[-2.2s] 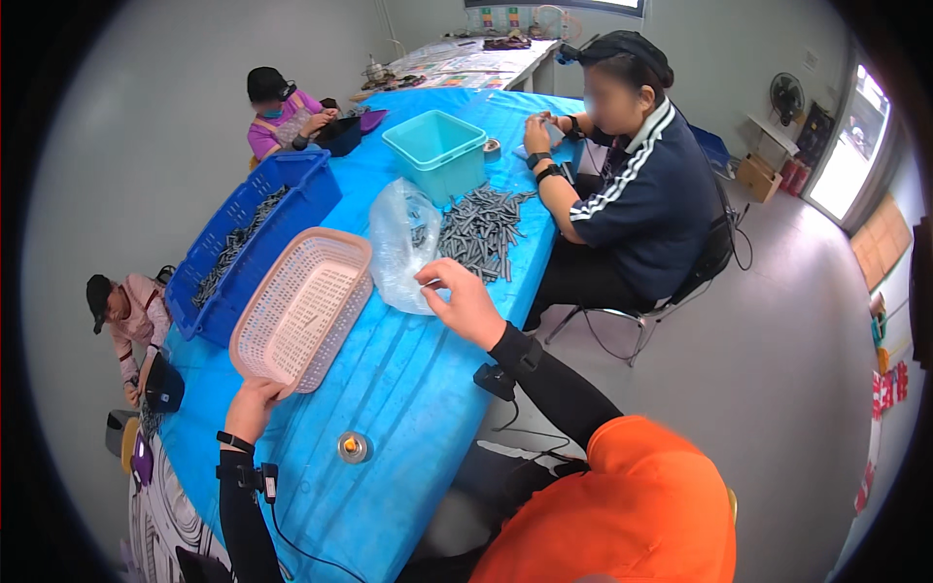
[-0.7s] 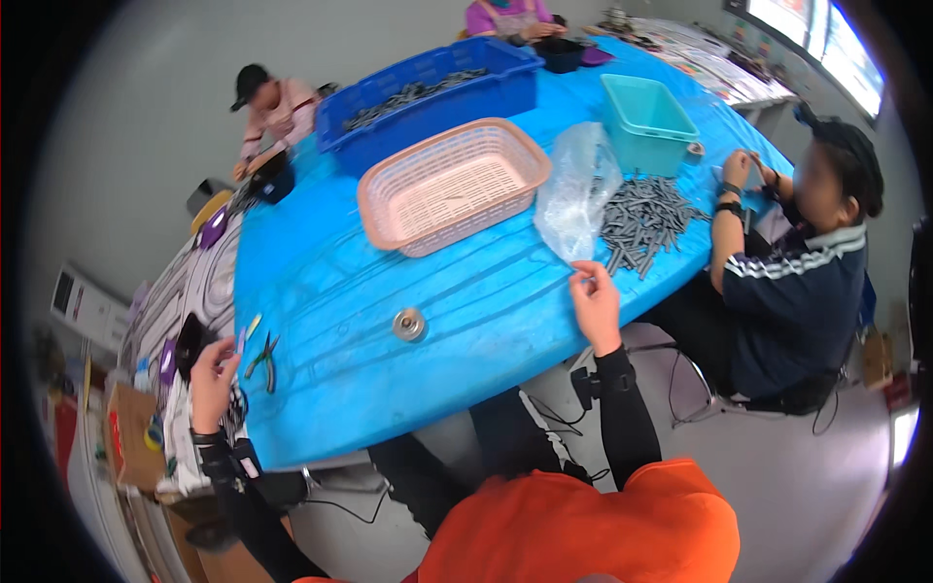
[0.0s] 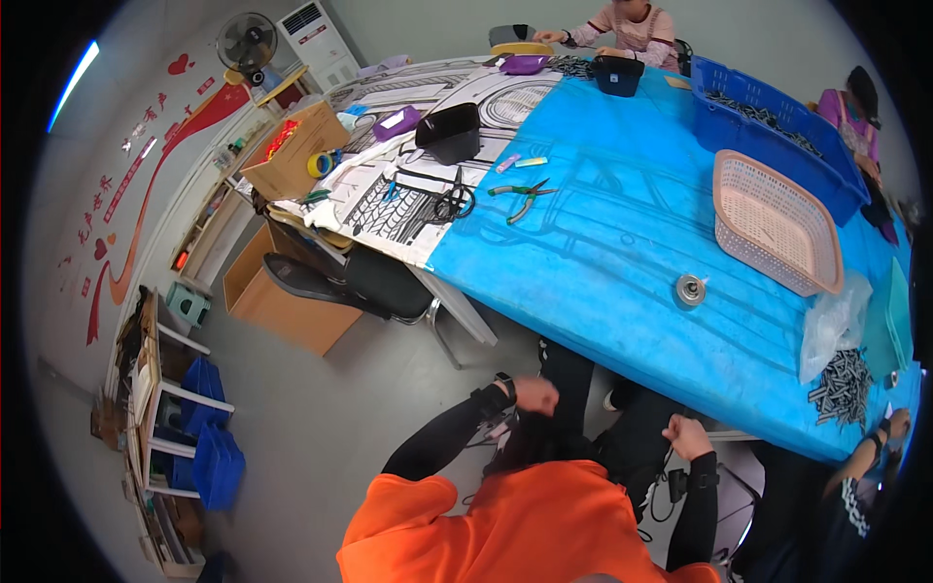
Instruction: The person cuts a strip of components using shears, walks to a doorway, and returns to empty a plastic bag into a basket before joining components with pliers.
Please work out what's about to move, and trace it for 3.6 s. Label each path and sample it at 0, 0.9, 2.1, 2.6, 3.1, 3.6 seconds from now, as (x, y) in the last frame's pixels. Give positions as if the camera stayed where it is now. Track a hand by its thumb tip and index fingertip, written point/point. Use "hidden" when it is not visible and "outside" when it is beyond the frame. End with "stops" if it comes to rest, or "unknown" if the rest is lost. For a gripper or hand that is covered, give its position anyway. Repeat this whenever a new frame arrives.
black plastic tub: (449, 133) (449, 133) (641, 212) (646, 224) (660, 224) (660, 224)
left hand: (553, 412)/(546, 406) (539, 380)/(533, 378) (592, 216)/(601, 212) (596, 225)/(606, 220) (535, 216)/(540, 194) (535, 221)/(516, 191)
right hand: (665, 432)/(674, 432) (662, 472)/(672, 479) (712, 385)/(718, 355) (728, 382)/(725, 374) (766, 383)/(723, 418) (733, 389)/(733, 414)

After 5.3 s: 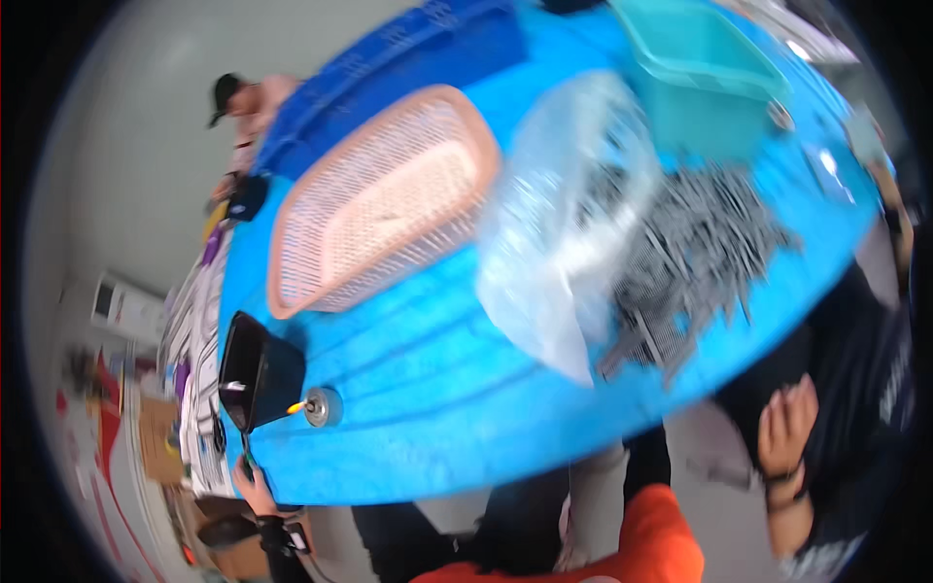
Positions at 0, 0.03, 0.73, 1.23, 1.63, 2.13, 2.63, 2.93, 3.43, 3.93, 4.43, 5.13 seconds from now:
clear plastic bag: (566, 219) (566, 219) (566, 219) (566, 219) (566, 219) (554, 180) (564, 165) (526, 128) (351, 118) (350, 166) (334, 175) (370, 147)
green-handled pliers: (248, 458) (245, 464) (238, 485) (234, 461) (249, 476) (222, 514) stops
small striped ribbon piece: hidden hidden hidden (640, 445) (676, 436) hidden hidden hidden hidden hidden hidden hidden
left hand: (255, 475)/(241, 465) (252, 480)/(238, 469) (242, 493)/(229, 479) (239, 466)/(228, 457) (254, 482)/(237, 475) (535, 312)/(425, 270) (510, 211)/(511, 199) (443, 177)/(442, 164) (228, 152)/(237, 134) (263, 240)/(267, 236) (243, 214)/(247, 203) (284, 226)/(293, 217)
right hand: (573, 296)/(575, 289) (561, 286)/(563, 278) (560, 277)/(565, 267) (638, 441)/(640, 435) (683, 457)/(690, 433) (649, 179)/(662, 167) (639, 152)/(643, 151) (616, 95)/(623, 107) (411, 120)/(419, 110) (441, 88)/(432, 89) (442, 106)/(424, 93) (423, 105)/(426, 90)

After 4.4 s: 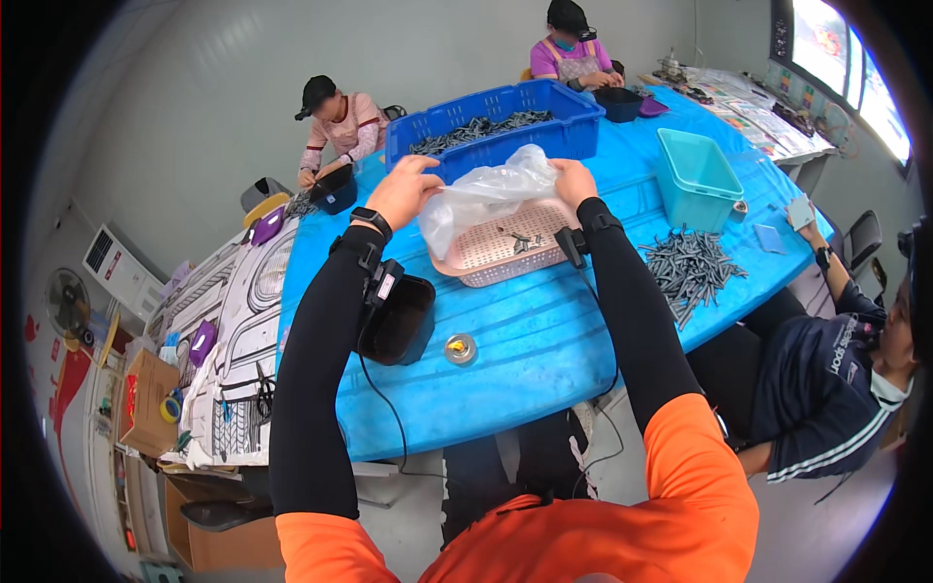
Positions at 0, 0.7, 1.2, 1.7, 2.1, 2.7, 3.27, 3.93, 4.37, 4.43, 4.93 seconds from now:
clear plastic bag: (488, 192) (510, 184) (513, 179) (534, 162) (506, 151) (505, 150) (491, 136) (473, 132) (559, 110) (458, 133) (516, 128)
left hand: (437, 188)/(439, 182) (443, 212)/(452, 208) (449, 204)/(448, 206) (492, 184)/(493, 147) (459, 151)/(464, 145) (462, 118)/(473, 116) (436, 104)/(448, 103) (421, 99)/(432, 96) (502, 74)/(515, 74) (413, 103)/(424, 102) (429, 114)/(431, 106)
right hand: (564, 175)/(551, 162) (549, 170)/(548, 160) (557, 162)/(555, 154) (558, 154)/(559, 142) (548, 157)/(547, 135) (534, 167)/(536, 167) (529, 161)/(520, 167) (525, 165)/(519, 159) (601, 167)/(606, 157) (524, 162)/(526, 153) (547, 166)/(544, 161)

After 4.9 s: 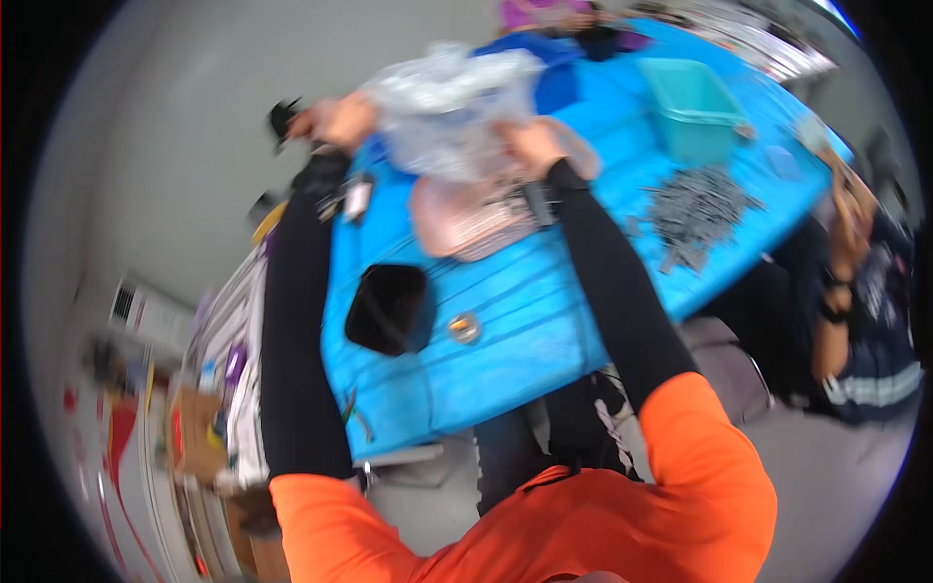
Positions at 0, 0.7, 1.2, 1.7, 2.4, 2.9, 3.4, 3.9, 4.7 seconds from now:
clear plastic bag: (449, 111) (508, 94) (517, 110) (469, 143) (475, 146) (431, 151) (592, 153) (750, 283) (739, 261)
left hand: (361, 126)/(361, 118) (474, 131)/(481, 111) (560, 135)/(513, 135) (492, 160)/(492, 156) (509, 153)/(491, 146) (473, 150)/(454, 143) (680, 238)/(655, 166) (648, 282)/(622, 242) (655, 343)/(625, 303)
right hand: (487, 139)/(484, 136) (545, 130)/(537, 115) (729, 175)/(713, 157) (527, 160)/(519, 160) (545, 158)/(535, 151) (536, 149)/(532, 148) (679, 161)/(660, 153) (806, 239)/(780, 226) (788, 193)/(763, 174)

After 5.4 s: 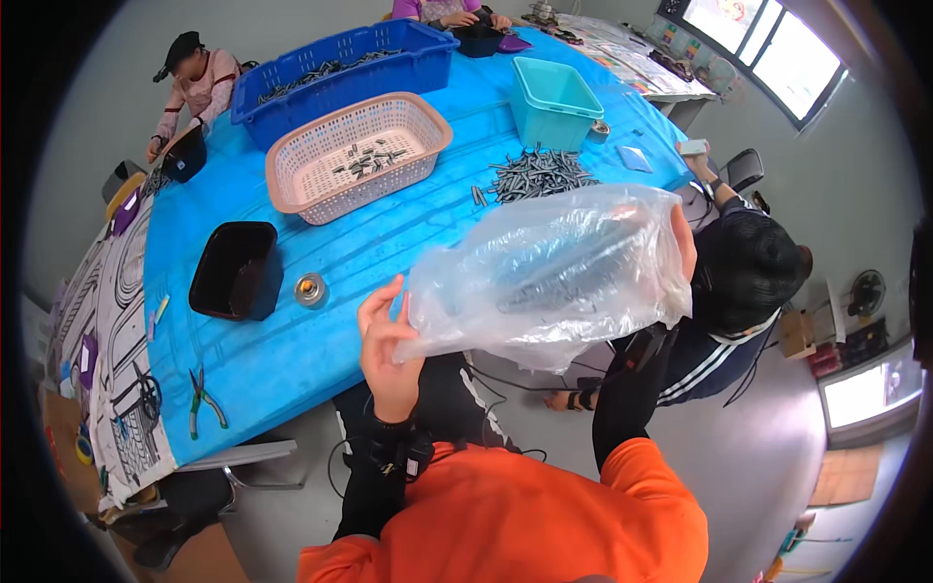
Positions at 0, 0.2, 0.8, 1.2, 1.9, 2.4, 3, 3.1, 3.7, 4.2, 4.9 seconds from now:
clear plastic bag: (547, 277) (543, 283) (512, 343) (479, 405) (452, 430) (396, 468) (408, 478) (394, 473) (296, 494) (215, 185) (231, 191)
left hand: (417, 325)/(408, 327) (424, 343)/(409, 345) (474, 438)/(444, 434) (442, 469)/(445, 467) (409, 525)/(422, 525) (408, 514)/(354, 424) (375, 487)/(389, 465) (363, 483)/(374, 459) (288, 502)/(283, 485) (211, 178)/(219, 177) (149, 240)/(150, 232)
right hand: (674, 204)/(622, 196) (668, 232)/(620, 216) (615, 276)/(572, 255) (584, 326)/(541, 311) (562, 348)/(501, 330) (377, 482)/(361, 462) (418, 487)/(393, 459) (395, 471)/(385, 456) (399, 465)/(379, 454) (429, 418)/(415, 401) (439, 399)/(429, 383)

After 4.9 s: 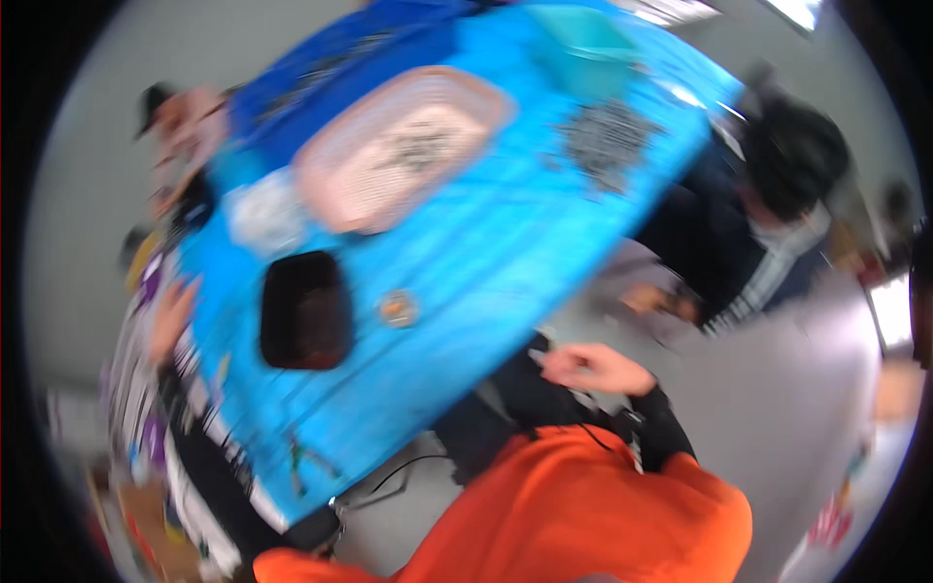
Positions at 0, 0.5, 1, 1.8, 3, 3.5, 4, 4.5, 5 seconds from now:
clear plastic bag: (268, 213) (268, 213) (268, 213) (268, 213) (257, 215) (207, 546) (246, 540) (268, 518) (241, 523)
left hand: (189, 294)/(187, 283) (280, 485)/(283, 472) (414, 454)/(414, 434) (443, 431)/(442, 415) (228, 230)/(229, 224) (241, 553)/(208, 542) outside (286, 509)/(263, 492) (221, 562)/(212, 540)
right hand: (564, 380)/(549, 365) (629, 311)/(622, 310) (620, 233)/(615, 234) (603, 196)/(624, 171) (610, 254)/(612, 252) (382, 478)/(333, 442) (268, 445)/(253, 451) (192, 463)/(191, 462) (271, 452)/(268, 452)

